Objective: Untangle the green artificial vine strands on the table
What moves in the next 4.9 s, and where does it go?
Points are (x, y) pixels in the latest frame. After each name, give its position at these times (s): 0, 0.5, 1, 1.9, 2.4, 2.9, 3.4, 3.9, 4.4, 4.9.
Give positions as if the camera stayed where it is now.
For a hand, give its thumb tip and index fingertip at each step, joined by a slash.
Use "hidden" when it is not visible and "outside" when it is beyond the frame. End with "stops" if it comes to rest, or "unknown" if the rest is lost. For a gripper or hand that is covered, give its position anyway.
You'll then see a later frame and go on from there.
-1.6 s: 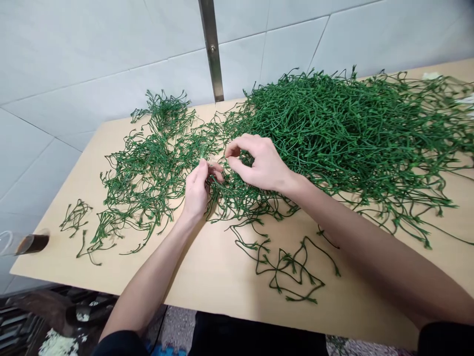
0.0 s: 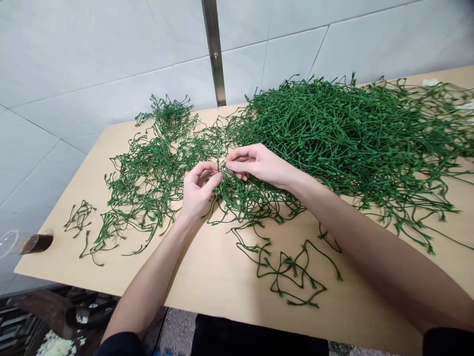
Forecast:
left hand: (224, 174)/(218, 170) (223, 166)/(219, 167) (233, 175)/(226, 174) (232, 176)/(229, 176) (221, 181)/(224, 179) (227, 176)/(224, 171) (223, 168)/(221, 182) (227, 169)/(219, 179) (228, 171)/(220, 189) (232, 177)/(221, 192)
right hand: (224, 168)/(227, 170) (222, 173)/(226, 175) (226, 171)/(229, 176) (230, 173)/(231, 175) (226, 176)/(225, 177) (227, 169)/(227, 170) (220, 167)/(239, 156) (219, 175)/(224, 182) (222, 175)/(230, 185) (234, 178)/(234, 189)

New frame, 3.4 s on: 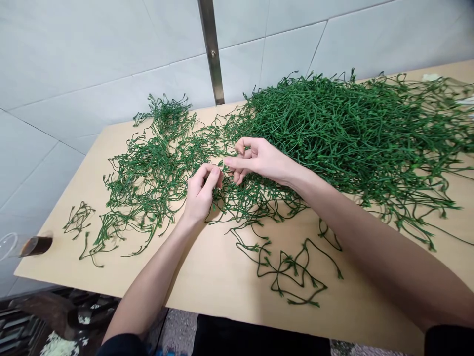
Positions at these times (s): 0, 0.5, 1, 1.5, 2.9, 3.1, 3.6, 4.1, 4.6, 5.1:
left hand: (221, 167)/(220, 181) (225, 168)/(218, 178) (227, 170)/(219, 189) (231, 176)/(220, 192) (219, 164)/(218, 179) (223, 165)/(219, 181) (221, 170)/(220, 182) (221, 170)/(221, 184) (230, 172)/(224, 191) (221, 163)/(216, 179)
right hand: (218, 166)/(238, 155) (217, 175)/(223, 181) (221, 174)/(229, 184) (233, 178)/(233, 188) (225, 176)/(221, 178) (222, 176)/(225, 177) (227, 177)/(232, 188) (227, 175)/(227, 186) (228, 175)/(233, 186) (225, 169)/(230, 178)

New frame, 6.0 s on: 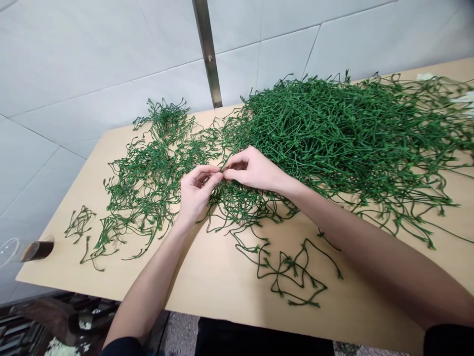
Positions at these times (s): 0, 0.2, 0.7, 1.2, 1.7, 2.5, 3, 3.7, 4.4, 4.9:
left hand: (224, 174)/(219, 173) (225, 173)/(220, 183) (225, 177)/(227, 188) (224, 170)/(223, 184) (221, 168)/(218, 185) (225, 172)/(224, 187) (219, 167)/(219, 180) (222, 173)/(218, 169) (222, 179)/(224, 179) (217, 168)/(213, 172)
right hand: (226, 174)/(225, 182) (227, 174)/(226, 181) (229, 176)/(234, 184) (229, 176)/(224, 177) (217, 185)/(225, 178) (226, 176)/(228, 183) (227, 170)/(226, 178) (226, 174)/(224, 181) (224, 179)/(244, 180) (229, 174)/(222, 178)

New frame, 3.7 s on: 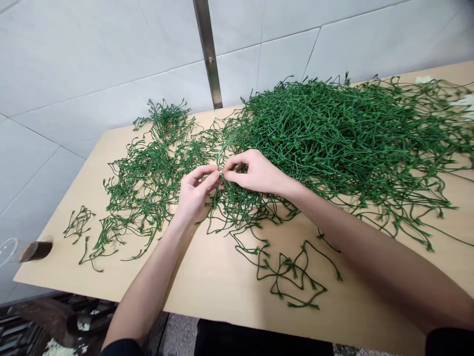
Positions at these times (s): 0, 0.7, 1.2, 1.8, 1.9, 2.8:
left hand: (222, 174)/(218, 170) (222, 180)/(224, 180) (217, 169)/(213, 173) (221, 174)/(223, 169) (222, 175)/(222, 171) (220, 179)/(227, 183)
right hand: (226, 175)/(224, 182) (224, 180)/(244, 182) (229, 175)/(222, 179) (224, 180)/(219, 179) (225, 176)/(222, 174) (229, 179)/(233, 186)

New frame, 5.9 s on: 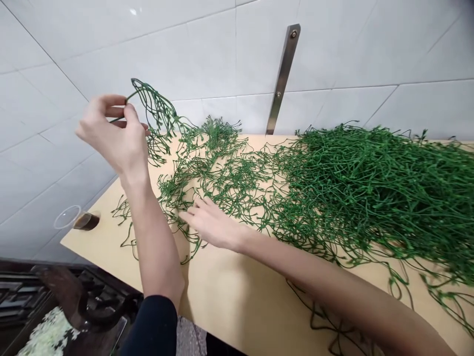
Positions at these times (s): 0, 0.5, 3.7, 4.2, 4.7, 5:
bunch of green artificial vine strands: (181, 206) (269, 129) (327, 130) (331, 136) (336, 142) (339, 146)
small loose tangle of green vine strands: (333, 324) (333, 324) (333, 324) (333, 324) (308, 285) (309, 285)
right hand: (199, 221)/(180, 218) (280, 122)/(279, 110) (344, 104)/(340, 104) (425, 278)/(419, 281) (366, 276)/(334, 263) (417, 156)/(369, 157)

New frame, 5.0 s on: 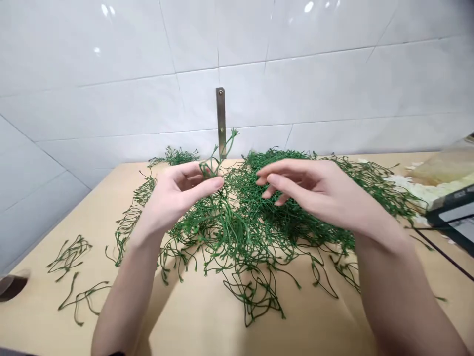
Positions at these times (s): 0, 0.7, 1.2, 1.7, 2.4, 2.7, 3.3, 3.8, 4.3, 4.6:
bunch of green artificial vine strands: (222, 183) (231, 188) (231, 190) (232, 190) (231, 191) stops
left hand: (224, 181)/(222, 178) (226, 178)/(223, 181) (227, 182)/(230, 185) (232, 188)/(233, 187) (230, 185)/(227, 183) (232, 191)/(229, 192) (231, 182)/(231, 188) (230, 181)/(221, 181) (235, 200)/(229, 191) (233, 196)/(230, 191)
right hand: (264, 184)/(253, 184) (238, 190)/(237, 190) (254, 165)/(255, 177) (234, 188)/(232, 185) (234, 194)/(229, 185) (235, 190)/(230, 187) (235, 194)/(237, 187) (230, 193)/(225, 187) (234, 195)/(228, 194) (234, 195)/(231, 196)

